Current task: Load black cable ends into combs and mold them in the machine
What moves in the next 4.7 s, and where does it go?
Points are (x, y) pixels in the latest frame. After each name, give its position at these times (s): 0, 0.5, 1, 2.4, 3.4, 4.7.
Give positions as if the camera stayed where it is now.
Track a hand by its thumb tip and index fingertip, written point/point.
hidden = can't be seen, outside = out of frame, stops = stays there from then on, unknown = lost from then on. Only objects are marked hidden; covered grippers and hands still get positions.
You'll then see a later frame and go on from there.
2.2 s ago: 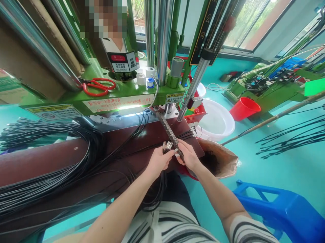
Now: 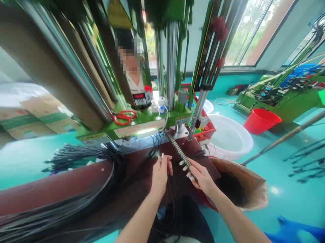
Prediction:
bunch of black cables with metal plugs: (172, 181) (173, 165) (173, 169) (171, 185) stops
long metal comb fixture: (181, 154) hidden hidden (179, 154) (175, 160) (175, 161)
left hand: (169, 156)/(172, 160) (173, 156)/(173, 161) (177, 157)/(172, 163) (165, 154)/(162, 158) (172, 158)/(167, 163) (165, 154)/(161, 163)

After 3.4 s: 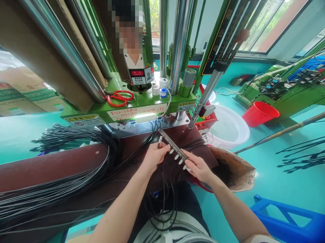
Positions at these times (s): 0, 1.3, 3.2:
bunch of black cables with metal plugs: (169, 174) (169, 173) (168, 160)
long metal comb fixture: (175, 148) (175, 148) (160, 140)
bunch of black cables with molded ends: (149, 137) (149, 137) (153, 127)
left hand: (173, 145)/(167, 150) (165, 141)/(160, 149) (149, 141)/(149, 138)
right hand: (186, 160)/(180, 150) (186, 159)/(180, 150) (142, 108)/(142, 106)

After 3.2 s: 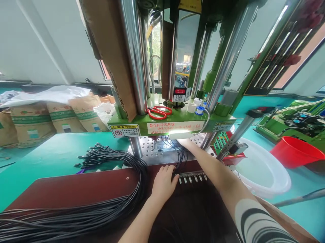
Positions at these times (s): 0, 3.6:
long metal comb fixture: (175, 141) (185, 162)
left hand: (177, 174)/(176, 171) (110, 160)/(106, 169)
right hand: (172, 139)/(171, 136) (209, 168)/(202, 164)

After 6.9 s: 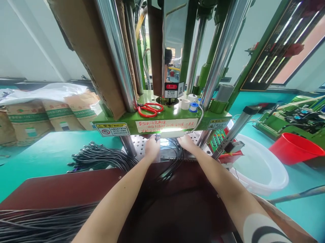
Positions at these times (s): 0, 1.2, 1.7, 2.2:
left hand: (159, 140)/(158, 138) (161, 138)/(162, 137) (166, 139)/(167, 137) (167, 136)/(168, 135)
right hand: (179, 138)/(177, 139) (173, 134)/(170, 134) (169, 133)/(167, 134) (171, 134)/(167, 135)

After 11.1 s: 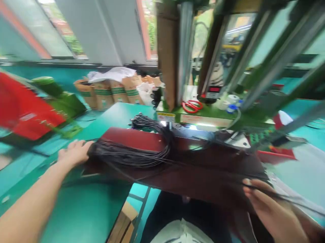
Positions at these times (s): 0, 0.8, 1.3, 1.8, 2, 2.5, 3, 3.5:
bunch of black cables with metal plugs: (229, 177) (236, 174) (242, 178) (244, 174) (245, 176) (248, 184) (228, 197) (230, 197)
left hand: (83, 151)/(92, 144) (209, 175)/(203, 177) (221, 181)/(221, 165) (220, 171)/(219, 171) (221, 173)/(221, 171) (221, 188)/(228, 185) (235, 198)/(233, 202) (244, 181)/(242, 190)
right hand: (258, 190)/(252, 183) (270, 185)/(266, 180) (273, 190)/(270, 190) (282, 186)/(282, 190) (276, 186)/(277, 190) (277, 183)/(260, 167) (230, 181)/(215, 174) (229, 166)/(215, 155)

